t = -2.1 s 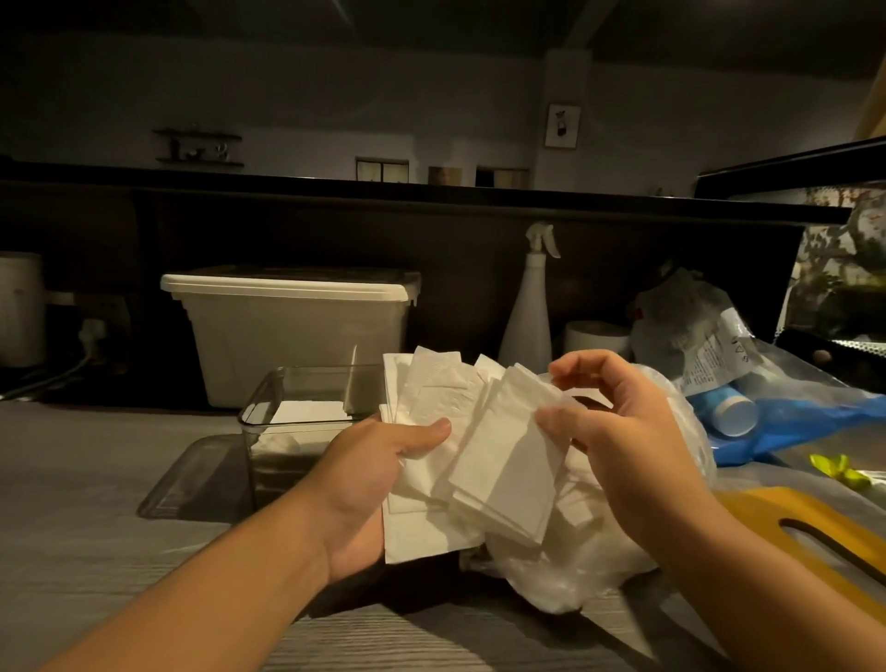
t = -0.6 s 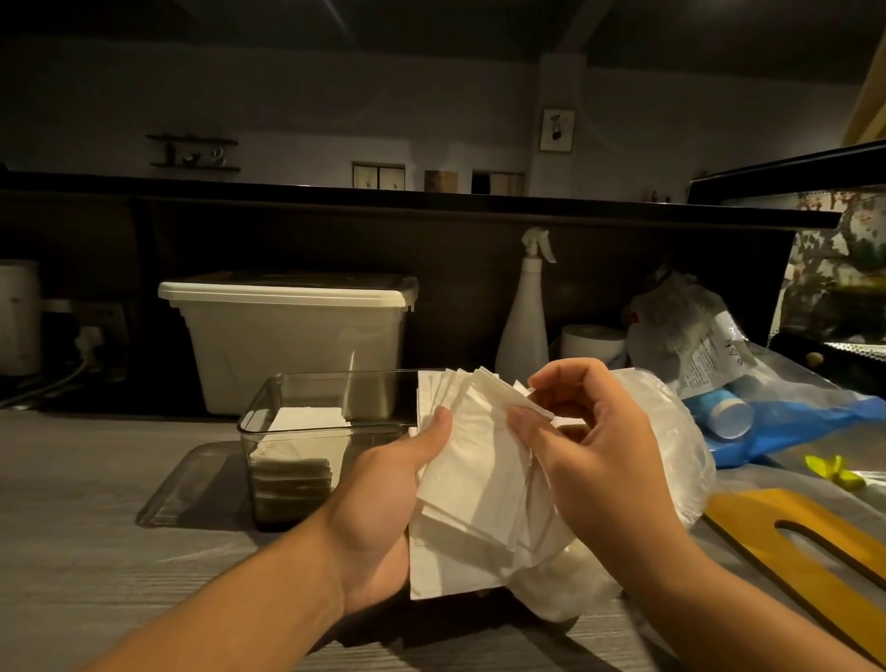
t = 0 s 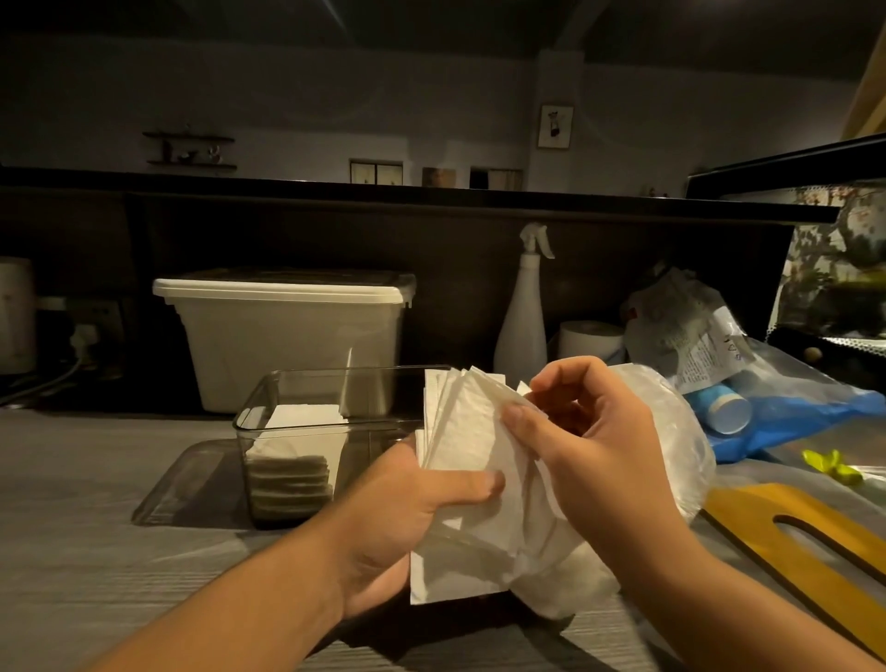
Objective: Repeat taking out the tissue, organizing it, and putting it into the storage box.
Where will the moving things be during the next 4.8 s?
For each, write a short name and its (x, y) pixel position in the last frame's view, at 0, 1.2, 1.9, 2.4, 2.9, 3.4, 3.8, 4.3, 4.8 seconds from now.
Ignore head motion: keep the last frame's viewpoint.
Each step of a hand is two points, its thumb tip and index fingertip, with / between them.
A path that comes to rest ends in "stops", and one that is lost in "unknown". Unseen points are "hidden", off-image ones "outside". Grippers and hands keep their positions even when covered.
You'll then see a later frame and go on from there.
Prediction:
stack of white folded tissues: (475, 478) (476, 469) (471, 450) (472, 450) (461, 447) (458, 448) (468, 443) (451, 441) (454, 449)
left hand: (507, 479)/(508, 437) (465, 415)/(473, 421) (452, 427)/(469, 418) (431, 413)/(445, 407) (474, 464)/(461, 411) (477, 456)/(454, 393) (452, 423)/(436, 391) (442, 421)/(449, 395) (457, 418)/(451, 393)
right hand: (503, 403)/(526, 384) (526, 428)/(518, 429) (518, 401)/(543, 371) (491, 435)/(511, 379) (475, 435)/(503, 380) (462, 453)/(477, 423) (515, 439)/(510, 424) (492, 427)/(486, 384) (490, 426)/(497, 384)

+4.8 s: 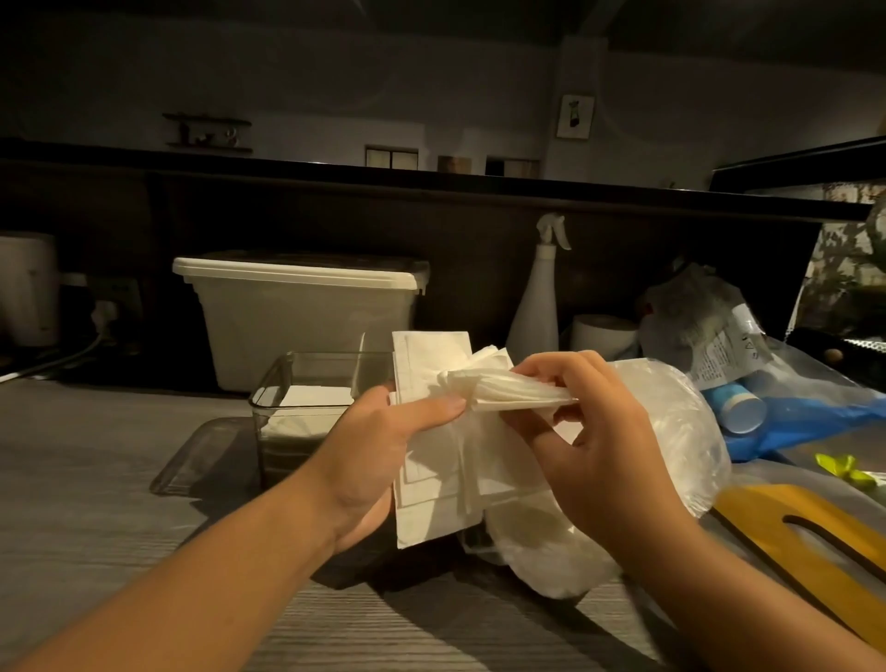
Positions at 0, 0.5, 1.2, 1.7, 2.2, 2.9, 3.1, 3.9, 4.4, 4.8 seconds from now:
stack of white folded tissues: (464, 434) (469, 430) (469, 433) (469, 435) (464, 422) (467, 440) (470, 444) (503, 414) (446, 447) (446, 448)
left hand: (468, 403)/(462, 379) (444, 391)/(452, 379) (507, 437)/(473, 395) (484, 443)/(467, 394) (472, 440)/(467, 385) (454, 413)/(478, 407) (454, 407)/(488, 401) (418, 370)/(456, 331) (476, 435)/(459, 314) (462, 472)/(469, 297)
right hand: (500, 413)/(509, 371) (511, 414)/(524, 382) (492, 417)/(500, 388) (504, 401)/(513, 368) (493, 419)/(504, 390) (498, 412)/(490, 386) (492, 416)/(488, 388) (536, 395)/(532, 379) (458, 419)/(449, 382) (442, 447)/(468, 374)

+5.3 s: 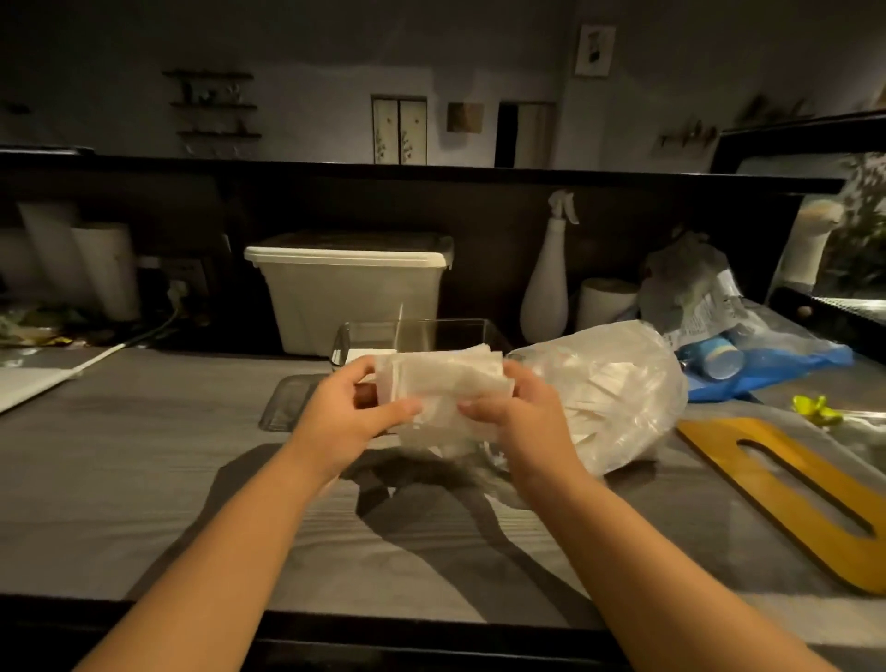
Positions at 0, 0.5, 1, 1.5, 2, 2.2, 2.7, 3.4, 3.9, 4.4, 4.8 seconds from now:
stack of white folded tissues: (443, 395) (412, 447) (413, 440) (423, 440) (416, 436) (417, 441) (414, 441) (418, 444) (419, 441) (419, 443) (411, 387)
left hand: (420, 407)/(409, 362) (399, 478)/(389, 382) (400, 456)/(388, 382) (399, 451)/(397, 384) (401, 450)/(400, 384) (388, 459)/(391, 387) (390, 435)/(385, 381) (404, 459)/(396, 391) (376, 446)/(375, 392) (382, 441)/(384, 425) (372, 378)/(365, 359)
right hand: (458, 404)/(463, 366) (429, 471)/(429, 394) (429, 459)/(434, 385) (439, 446)/(448, 388) (425, 456)/(433, 390) (436, 456)/(440, 395) (436, 448)/(435, 395) (435, 457)/(438, 386) (461, 433)/(457, 392) (463, 446)/(437, 426) (451, 388)/(443, 364)

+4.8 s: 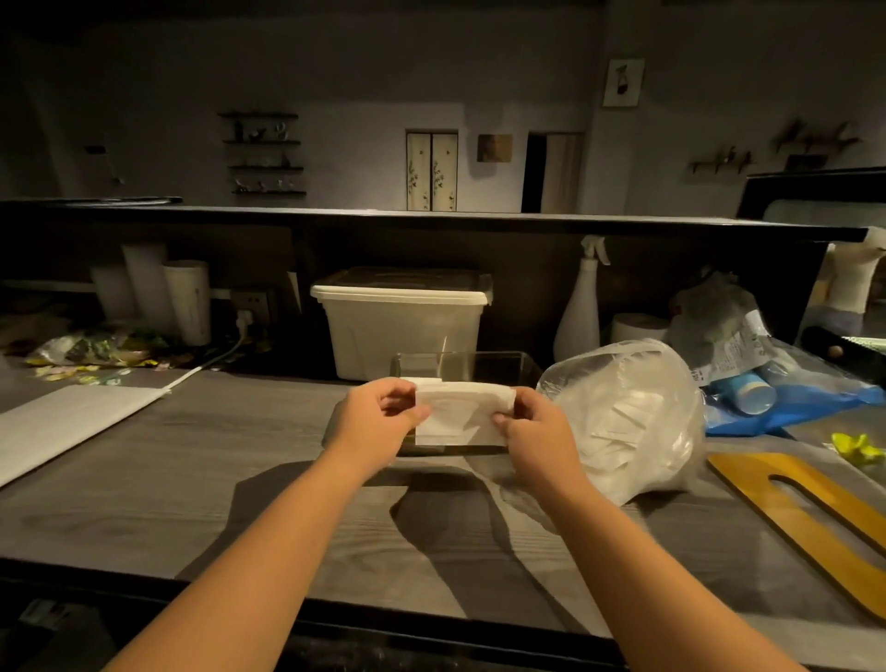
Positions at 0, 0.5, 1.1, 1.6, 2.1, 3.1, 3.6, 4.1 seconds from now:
stack of white folded tissues: (462, 414) (443, 338) (421, 362) (422, 378) (418, 381) (426, 379) stops
left hand: (429, 405)/(423, 388) (413, 350)/(405, 334) (398, 372)/(413, 356) (393, 393)/(423, 372) (390, 405)/(415, 390) (406, 374)/(425, 369) (400, 380)/(427, 357) (420, 373)/(434, 358)
right hand: (497, 416)/(489, 394) (475, 343)/(471, 330) (431, 347)/(441, 340) (435, 365)/(438, 366) (431, 372)/(436, 367) (458, 377)/(459, 380) (452, 393)/(454, 395) (469, 371)/(470, 371)

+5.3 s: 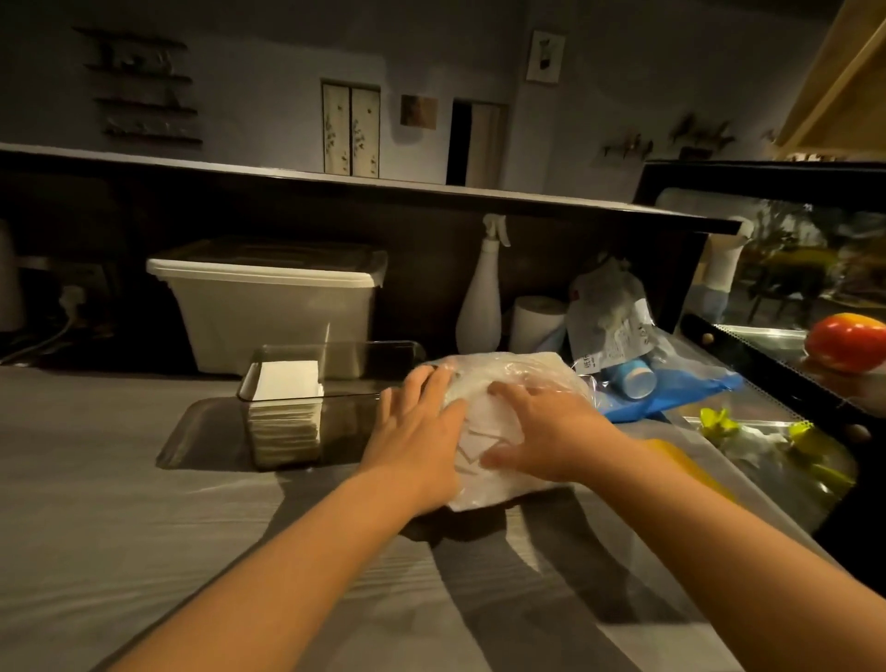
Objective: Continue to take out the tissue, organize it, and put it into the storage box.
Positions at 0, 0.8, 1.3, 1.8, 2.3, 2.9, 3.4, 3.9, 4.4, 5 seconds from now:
bunch of white folded tissues: hidden hidden (476, 420) (466, 395) (421, 385) (407, 406) (405, 426) (411, 424) (408, 416) (410, 416)
translucent plastic tissue bag: (505, 427) (500, 427) (507, 432) (501, 447) stops
left hand: (461, 457)/(471, 395) (430, 470)/(443, 387) (442, 472)/(450, 379) (456, 421)/(431, 361) (414, 374)/(423, 372) (396, 390)/(411, 385) (399, 400)/(410, 391) (404, 404)/(414, 401) (398, 394)/(410, 391) (403, 395)/(413, 387)
right hand: (479, 452)/(488, 378) (483, 449)/(465, 394) (513, 415)/(468, 380) (492, 370)/(463, 354) (448, 363)/(428, 362) (445, 361)/(457, 343) (432, 378)/(444, 366) (447, 372)/(445, 375) stops

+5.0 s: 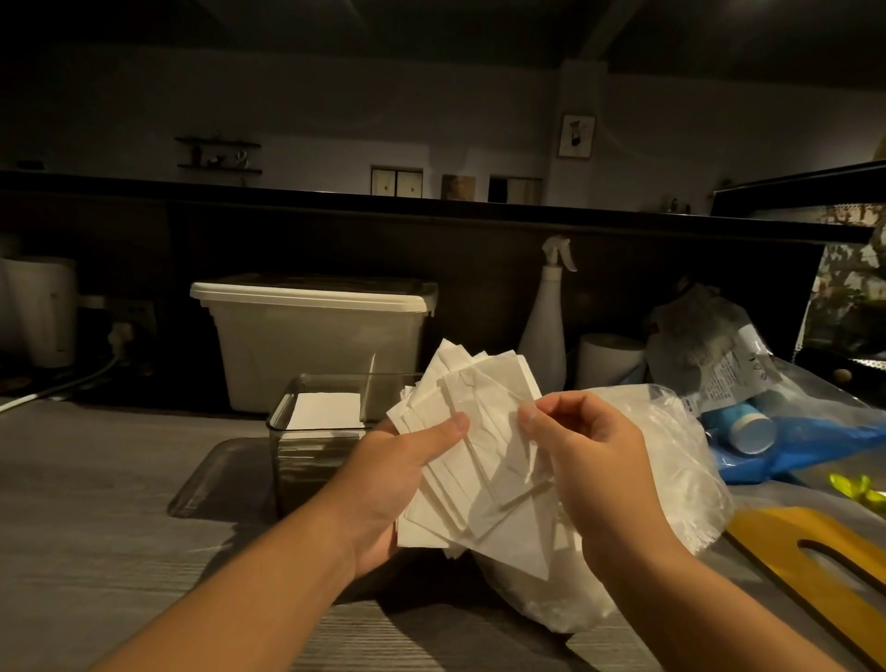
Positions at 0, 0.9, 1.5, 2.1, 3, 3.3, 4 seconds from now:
bunch of white folded tissues: (475, 454) (475, 462) (468, 467) (468, 470) (487, 468) (476, 485) (481, 505)
left hand: (468, 424)/(477, 416) (466, 428)/(470, 423) (428, 395)/(479, 406) (477, 458)/(477, 440) (444, 410)/(477, 422) (439, 426)/(472, 434) (460, 450)/(490, 445)
right hand: (525, 399)/(526, 403) (523, 393)/(525, 390) (483, 417)/(490, 408) (463, 434)/(492, 406) (542, 396)/(546, 398) (508, 409)/(498, 409) (500, 419)/(499, 395)

